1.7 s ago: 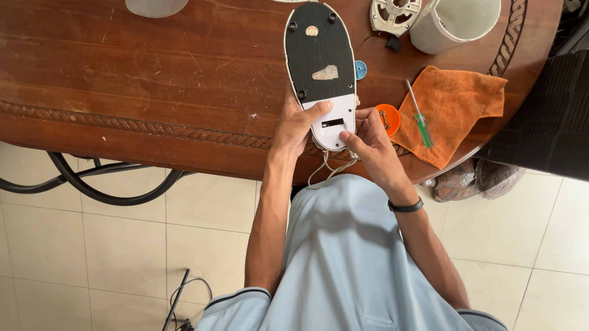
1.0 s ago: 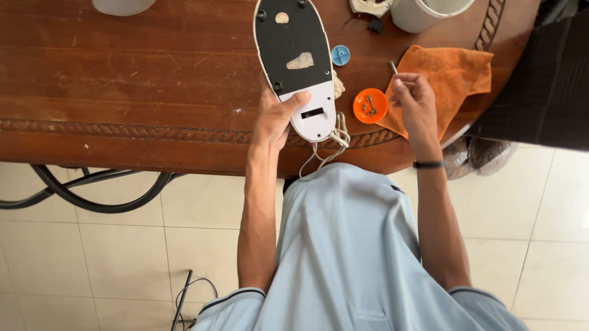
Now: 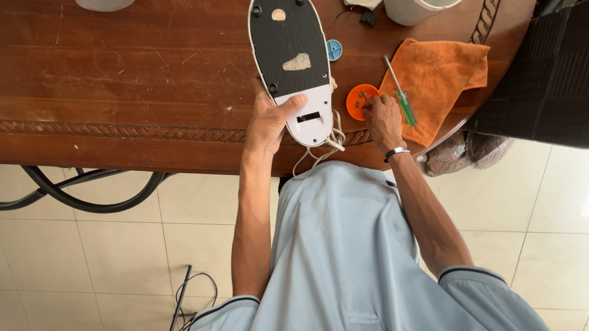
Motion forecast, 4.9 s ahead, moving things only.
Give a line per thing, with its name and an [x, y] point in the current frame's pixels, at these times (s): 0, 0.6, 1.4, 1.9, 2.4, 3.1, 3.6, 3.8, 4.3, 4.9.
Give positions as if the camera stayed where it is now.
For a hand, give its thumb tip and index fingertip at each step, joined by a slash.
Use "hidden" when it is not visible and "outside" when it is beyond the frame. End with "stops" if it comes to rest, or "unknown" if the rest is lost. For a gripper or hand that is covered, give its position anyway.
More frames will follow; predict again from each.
small metal screw: hidden [367, 100] [328, 108] [324, 109] [327, 109] [326, 101] [328, 100] [329, 103] stops
small metal screw: hidden hidden hidden hidden hidden hidden hidden hidden [364, 101] [317, 141]
right hand: [365, 112]/[368, 105] [369, 103]/[376, 99] [331, 110]/[332, 100] [329, 119]/[328, 108] [336, 121]/[325, 109] [385, 102]/[384, 96] [370, 110]/[369, 101] [368, 107]/[370, 101] [373, 102]/[374, 99] [316, 151]/[322, 137]

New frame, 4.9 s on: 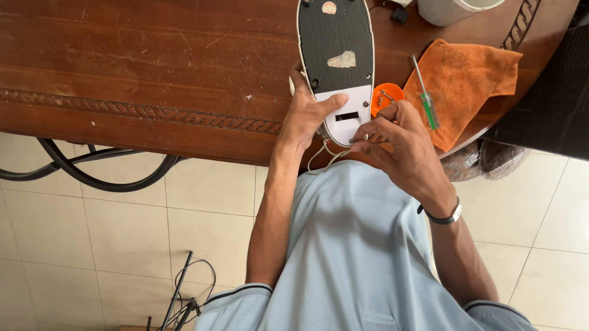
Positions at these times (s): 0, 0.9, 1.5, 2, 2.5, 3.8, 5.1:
black and white oval fan base: [338, 63] [332, 52] [322, 49] [327, 44] [335, 38] [342, 27] [347, 37]
green-handled screwdriver: [424, 94] [424, 94] [424, 94] [424, 94] [424, 94] [489, 91] [461, 90]
small metal screw: [365, 104] [363, 90] [355, 88] [359, 82] [364, 77] [369, 64] [376, 72]
small metal screw: [352, 141] [349, 131] [337, 126] [342, 119] [346, 116] hidden [362, 108]
left hand: [344, 97]/[310, 59] [340, 82]/[310, 53] [335, 109]/[290, 68] [348, 122]/[342, 112] [356, 116]/[348, 121] [360, 103]/[351, 102] [367, 113]/[360, 110]
right hand: [351, 151]/[359, 137] [348, 130]/[355, 125] [340, 129]/[349, 121] [344, 122]/[356, 118] [350, 114]/[364, 111] [527, 104]/[536, 96] [538, 63]/[586, 37]

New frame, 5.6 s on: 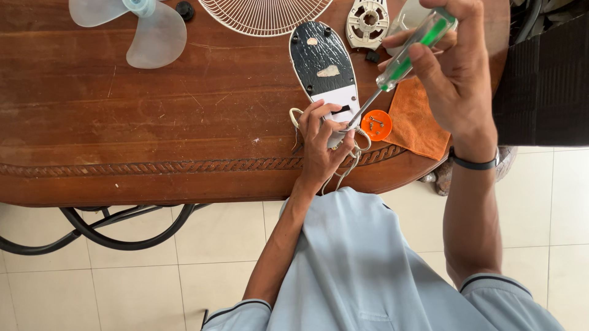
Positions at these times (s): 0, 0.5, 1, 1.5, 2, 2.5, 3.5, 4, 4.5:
small metal screw: [348, 128] [351, 129] [350, 127] [348, 127] [348, 129] [351, 129] [357, 131] [360, 134] [354, 131]
right hand: [415, 46]/[431, 13] [404, 50]/[431, 7] [423, 36]/[445, 1] [422, 33]/[444, 1] [420, 29]/[443, 1] [429, 42]/[429, 11] [387, 60]/[406, 21] [380, 51]/[401, 17] [380, 52]/[404, 25]

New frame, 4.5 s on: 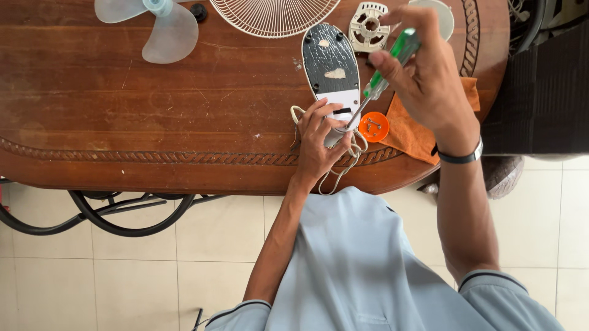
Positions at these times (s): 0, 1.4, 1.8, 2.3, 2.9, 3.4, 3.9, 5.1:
black and white oval fan base: [332, 76] [325, 76] [324, 76] [321, 76] [323, 76] [324, 77] [325, 76] [307, 72]
green-handled screwdriver: [374, 88] [370, 80] [370, 85] [364, 87] [368, 91] [364, 89] [360, 93] [369, 94]
small metal screw: [355, 101] [349, 103] [348, 103] [346, 102] [347, 102] [348, 103] [349, 103] [333, 94]
small metal screw: [346, 129] [338, 128] [336, 129] [333, 130] [335, 130] [336, 130] [335, 131] [322, 124]
left hand: [352, 134]/[345, 127] [344, 136]/[337, 128] [344, 137]/[338, 128] [344, 135]/[337, 128] [342, 135]/[336, 127] [345, 136]/[337, 129] [345, 135]/[339, 129] [333, 128]/[327, 119]
right hand: [373, 54]/[396, 30] [378, 50]/[385, 30] [383, 62]/[393, 38] [377, 71]/[377, 40] [368, 73]/[380, 42] [369, 65]/[380, 39] [370, 68]/[373, 48] [372, 85]/[401, 57]

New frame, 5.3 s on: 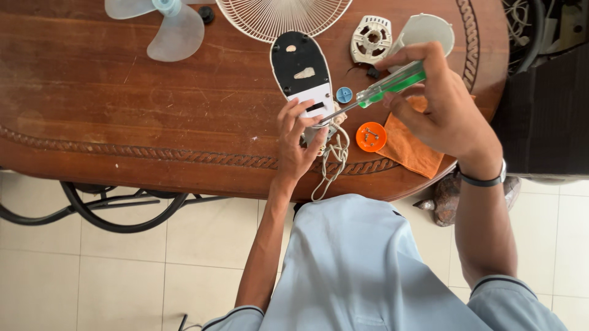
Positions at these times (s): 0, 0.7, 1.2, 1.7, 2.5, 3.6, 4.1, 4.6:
black and white oval fan base: [303, 75] [332, 83] [338, 84] [314, 76] [313, 85] [335, 102] [334, 105] [341, 108]
green-handled screwdriver: [373, 95] [364, 99] [386, 96] [430, 133] [410, 142] stops
small metal screw: [328, 95] [353, 109] [359, 112] [336, 97] [336, 110] [347, 135] [345, 138] hidden
small metal screw: [320, 122] [338, 133] [346, 136] [336, 138] [326, 140] [327, 160] [326, 163] [332, 168]
small metal screw: hidden hidden hidden hidden hidden [372, 135] [311, 133] [310, 131]
left hand: [327, 130]/[321, 122] [350, 141]/[341, 133] [353, 146]/[346, 136] [322, 118]/[318, 114] [312, 124]/[312, 113] [315, 133]/[314, 106] [312, 136]/[313, 104] [311, 142]/[312, 115]
right hand: [384, 94]/[398, 53] [373, 85]/[372, 44] [385, 69]/[414, 50] [454, 136]/[456, 139] [384, 150]/[387, 147] [373, 142]/[377, 140] [317, 135]/[321, 124] [316, 135]/[315, 127]

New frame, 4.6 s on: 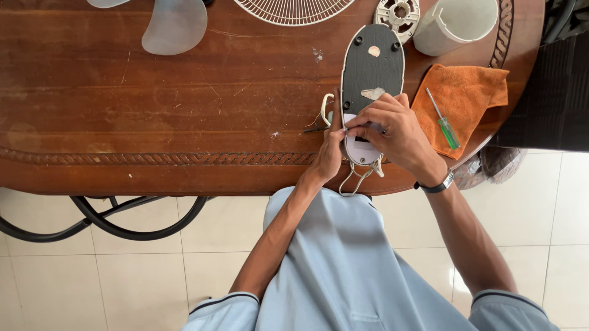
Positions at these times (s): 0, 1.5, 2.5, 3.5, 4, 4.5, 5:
black and white oval fan base: [371, 93] [370, 89] [370, 91] [370, 87] [372, 87] [370, 90] [363, 77]
small metal screw: hidden hidden hidden hidden hidden [379, 127] [372, 117]
small metal screw: [363, 160] [356, 150] [355, 156] [357, 155] [358, 153] [356, 153] [348, 144]
small metal screw: [345, 130] hidden [349, 126] [340, 116] [345, 118] [344, 119] [339, 110]
left hand: [339, 133]/[336, 101] [349, 118]/[349, 117] [344, 140]/[346, 101] [345, 122]/[346, 117] [340, 119]/[348, 116] [338, 120]/[345, 117] [333, 114]/[340, 108]
right hand: [353, 134]/[351, 126] [370, 112]/[377, 104] [357, 132]/[358, 123] [351, 121]/[358, 116] [349, 121]/[358, 114] [428, 89]/[428, 96] [438, 131]/[451, 127]

